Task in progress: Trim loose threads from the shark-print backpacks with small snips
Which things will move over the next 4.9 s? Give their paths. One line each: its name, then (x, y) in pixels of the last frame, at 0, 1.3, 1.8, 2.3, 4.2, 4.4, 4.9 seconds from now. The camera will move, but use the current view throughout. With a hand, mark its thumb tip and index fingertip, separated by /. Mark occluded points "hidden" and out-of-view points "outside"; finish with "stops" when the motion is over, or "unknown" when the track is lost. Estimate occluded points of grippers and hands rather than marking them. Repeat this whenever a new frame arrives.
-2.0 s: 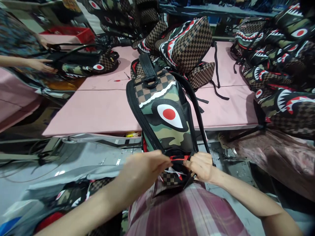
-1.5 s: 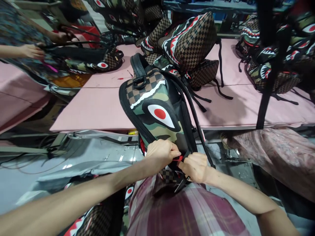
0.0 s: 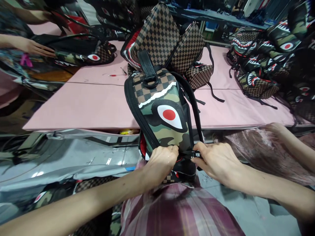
shark-print camo and checkered backpack: (162, 123) (167, 123) (168, 133) (202, 70) (154, 81) (163, 90) (173, 80)
small black thread snips: (195, 154) (191, 149) (213, 122) hidden (191, 45) (211, 30) (216, 56)
left hand: (173, 156)/(173, 159) (119, 110)/(117, 91) (159, 79)/(152, 70) (179, 58)/outside outside outside (179, 51)/(185, 26)
right hand: (195, 156)/(198, 151) (190, 150)/(194, 151) (200, 123)/(201, 115) unknown

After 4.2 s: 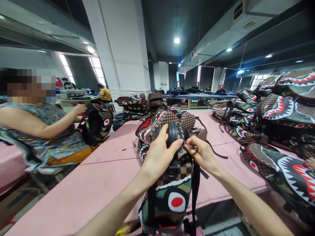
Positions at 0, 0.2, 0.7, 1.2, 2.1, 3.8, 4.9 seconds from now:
shark-print camo and checkered backpack: (171, 180) (177, 184) (184, 177) (183, 185) (181, 181) (190, 182) (177, 211)
small black thread snips: (190, 147) (198, 133) (206, 150) (210, 142) (183, 134) hidden hidden
left hand: (179, 141)/(170, 127) (186, 145)/(176, 130) (185, 158)/(186, 145) (191, 170)/(188, 152) (191, 191)/(188, 173) (153, 141)/(183, 144) (159, 196)/(170, 200)
right hand: (188, 145)/(189, 147) (197, 134)/(196, 135) (205, 151)/(203, 151) (199, 143)/(196, 136) (174, 134)/(183, 142) (225, 146)/(219, 145) outside

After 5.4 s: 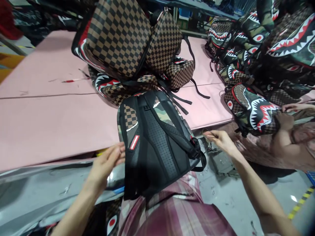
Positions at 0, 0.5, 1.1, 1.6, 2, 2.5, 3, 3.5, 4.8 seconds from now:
shark-print camo and checkered backpack: (157, 143) (162, 142) (159, 124) (163, 121) (167, 125) (176, 130) (176, 128) (172, 130) (163, 138)
small black thread snips: hidden (185, 116) (186, 98) (197, 105) (197, 107) (209, 120) (208, 119) (207, 118) hidden
left hand: (124, 146)/(127, 144) (139, 93)/(141, 92) (154, 76)/(157, 76) (169, 81)/(164, 85) (170, 82)/(164, 87) (184, 92)/(183, 87) (148, 111)/(144, 99) (133, 97)/(136, 99) (151, 100)/(154, 98)
right hand: (207, 137)/(204, 135) (177, 119)/(180, 123) (181, 101)/(178, 99) (194, 103)/(188, 110) (192, 107)/(187, 112) (203, 122)/(199, 124) (202, 120)/(199, 123) (201, 121)/(200, 122) unknown

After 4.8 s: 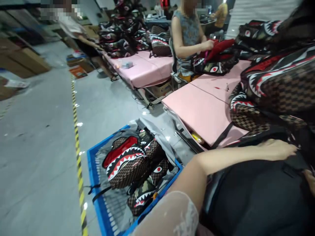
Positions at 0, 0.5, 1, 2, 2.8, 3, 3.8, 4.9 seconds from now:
shark-print camo and checkered backpack: (258, 193) (258, 186) (248, 190) (277, 189) (262, 184) (264, 188) (264, 192) (274, 202)
small black thread snips: hidden hidden (283, 175) outside hidden hidden hidden hidden

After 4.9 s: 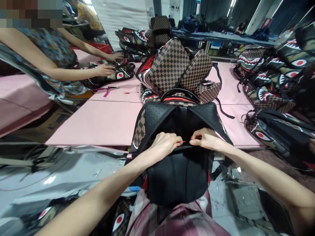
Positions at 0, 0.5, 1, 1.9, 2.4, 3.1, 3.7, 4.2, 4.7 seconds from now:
small black thread snips: hidden hidden hidden (191, 141) (189, 141) hidden hidden hidden (198, 142)
left hand: (180, 144)/(181, 144) (173, 144)/(175, 145) (170, 141)/(172, 142) (172, 163)/(175, 155) (172, 163)/(175, 155) (173, 148)/(176, 144) (176, 145)/(175, 147) (176, 139)/(170, 150) (183, 127)/(180, 135)
right hand: (191, 142)/(193, 144) (183, 143)/(186, 145) (180, 141)/(182, 142) (187, 146)/(187, 143) (184, 146)/(184, 143) (185, 144)/(185, 144) (189, 141)/(189, 143) (190, 142)/(190, 141) (200, 140)/(194, 141)

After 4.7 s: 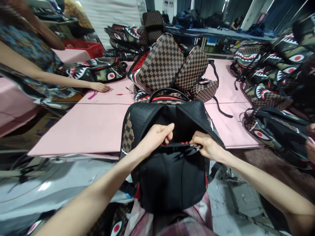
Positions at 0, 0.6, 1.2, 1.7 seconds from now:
shark-print camo and checkered backpack: (171, 156) (173, 150) (170, 147) (170, 151)
small black thread snips: (195, 148) (189, 133) (185, 131) (174, 123)
left hand: (177, 132)/(174, 141) (166, 124)/(170, 125) (172, 128)/(174, 126) (164, 131)/(166, 133)
right hand: (197, 145)/(190, 147) (192, 130)/(186, 133) (188, 129)/(181, 131) (177, 125)/(177, 122)

